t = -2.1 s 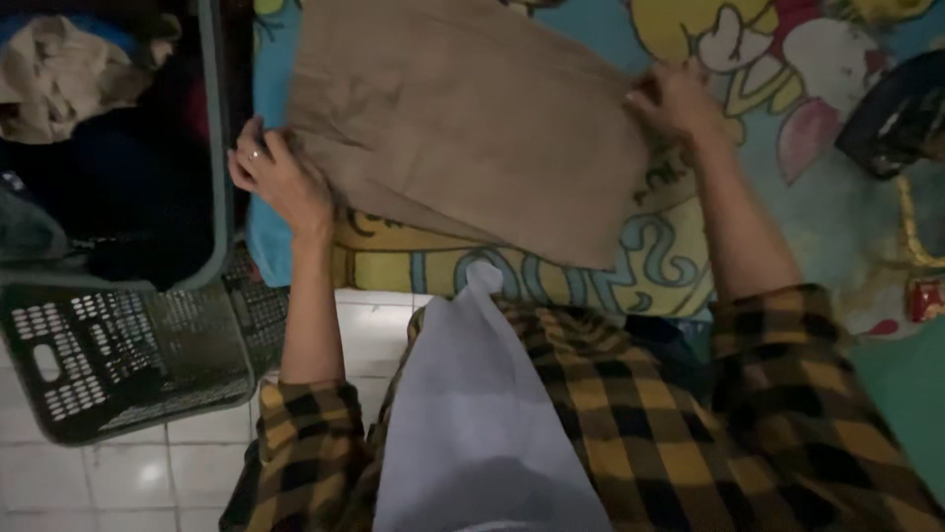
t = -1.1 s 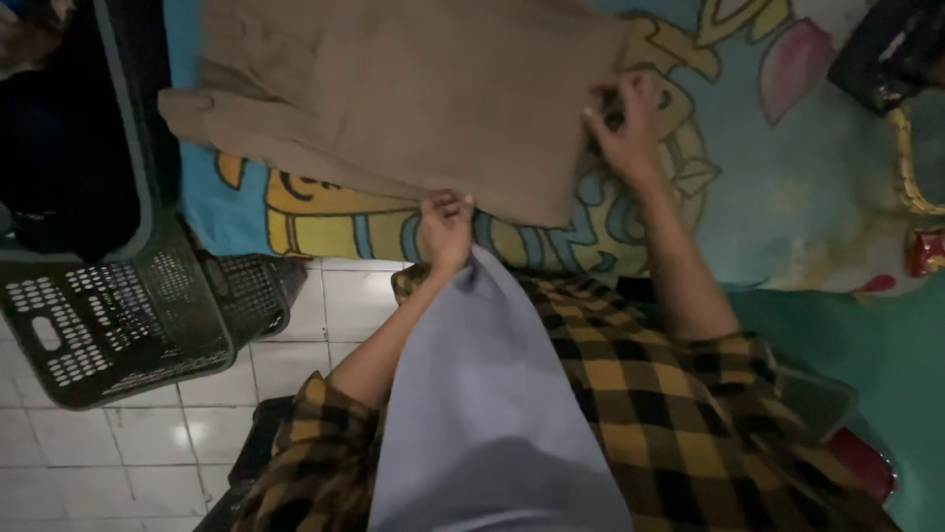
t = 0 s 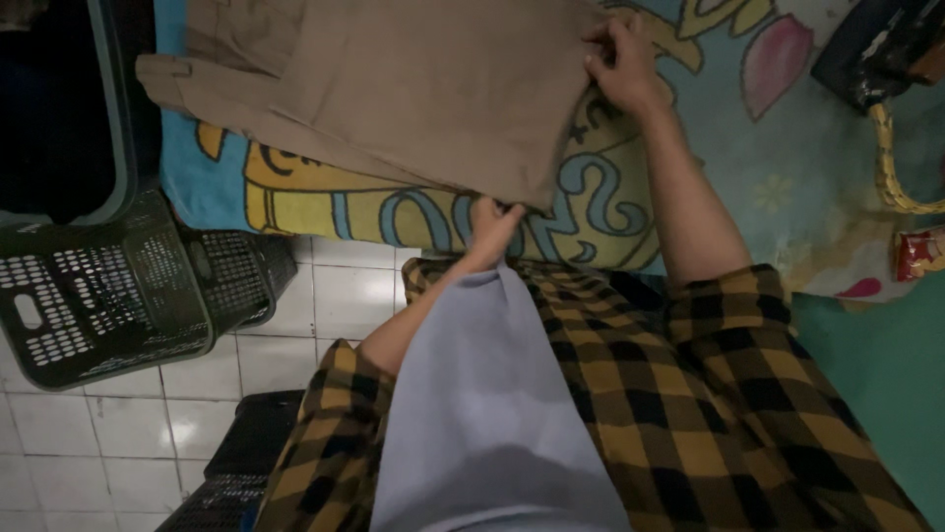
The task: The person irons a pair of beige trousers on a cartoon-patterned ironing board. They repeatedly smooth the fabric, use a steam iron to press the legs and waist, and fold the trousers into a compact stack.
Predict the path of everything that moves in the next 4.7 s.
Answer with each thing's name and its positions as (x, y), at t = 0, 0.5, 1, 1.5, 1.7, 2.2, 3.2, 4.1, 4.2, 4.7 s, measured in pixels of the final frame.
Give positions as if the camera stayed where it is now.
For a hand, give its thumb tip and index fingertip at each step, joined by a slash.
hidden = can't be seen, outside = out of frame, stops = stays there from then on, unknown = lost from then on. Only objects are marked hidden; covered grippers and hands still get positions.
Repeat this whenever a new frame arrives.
beige trousers: (391, 81) (386, 76) (381, 67) (391, 68) (421, 74) (494, 101) (512, 97) (506, 104) (518, 117) (521, 121)
left hand: (521, 200)/(508, 181) (423, 170)/(390, 162) (354, 157)/(322, 133) (333, 134)/(290, 106) (349, 122)/(279, 92) (361, 104)/(291, 76) (532, 194)/(536, 176) (494, 180)/(480, 159) (406, 143)/(368, 126) (255, 74)/(200, 46)
right hand: (588, 55)/(593, 37) (403, 107)/(414, 85) (350, 95)/(322, 54) (408, 97)/(390, 63) (644, 67)/(665, 36) (774, 250)/(782, 241) (788, 228)/(795, 237) (593, 228)/(599, 221) (591, 230)/(599, 221) (586, 224)/(596, 215)

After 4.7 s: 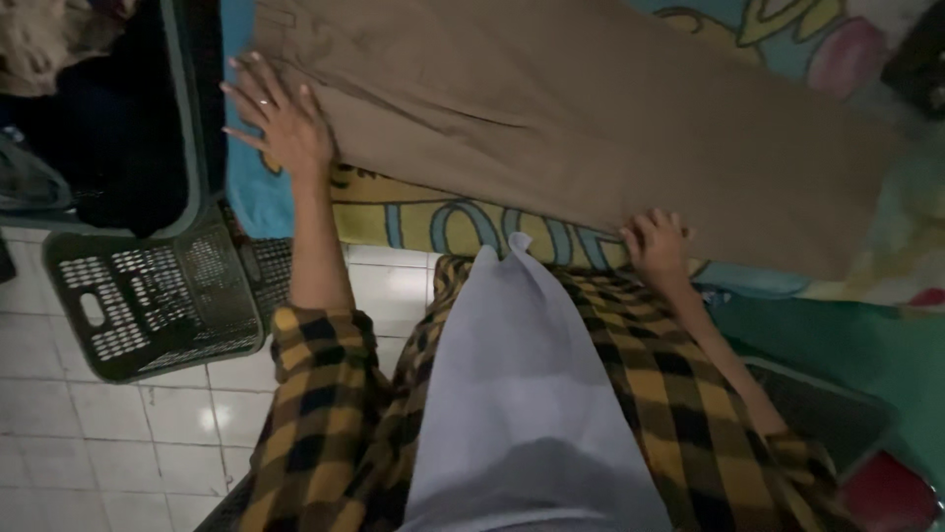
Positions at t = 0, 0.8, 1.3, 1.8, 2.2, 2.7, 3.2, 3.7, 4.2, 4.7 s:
beige trousers: (561, 126) (567, 89) (570, 105) (443, 60) (418, 57) (398, 63) (430, 69) (430, 75) (430, 70) (403, 86)
left hand: (303, 84)/(253, 57) (265, 60)/(252, 39) (274, 76)/(264, 58) (263, 73)/(245, 61) (270, 78)/(241, 59) (281, 81)/(252, 60) (376, 39)/(351, 26) (348, 21)/(326, 5) (459, 76)/(446, 21) (363, 21)/outside
right hand: (624, 228)/(634, 219) (841, 217)/(859, 226) (913, 172)/(906, 172) (455, 92)/(462, 60) (398, 78)/(412, 9) (504, 30)/(497, 9) (614, 26)/(634, 3) (634, 8)/(650, 4) (639, 33)/(671, 9) (615, 51)/(640, 21)

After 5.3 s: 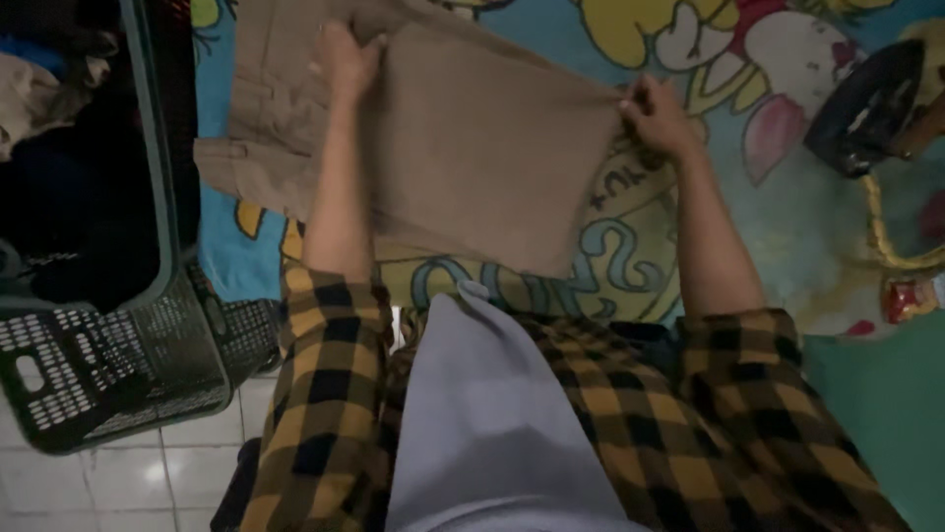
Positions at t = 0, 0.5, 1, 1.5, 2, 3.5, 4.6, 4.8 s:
beige trousers: (421, 133) (428, 135) (447, 116) (461, 109) (378, 86) (436, 108) (427, 99) (437, 96)
left hand: (380, 43)/(348, 18) (404, 59)/(368, 21) (491, 146)/(475, 95) (488, 152)/(467, 99) (464, 239)/(435, 189) (380, 146)/(337, 142) (303, 157)/(281, 136) (302, 153)/(285, 121)
right hand: (624, 101)/(634, 93) (629, 103)/(649, 94) (609, 163)/(618, 171) (629, 140)/(626, 139) (480, 47)/(481, 20) (435, 24)/outside (466, 160)/(455, 106) (496, 236)/(477, 187)

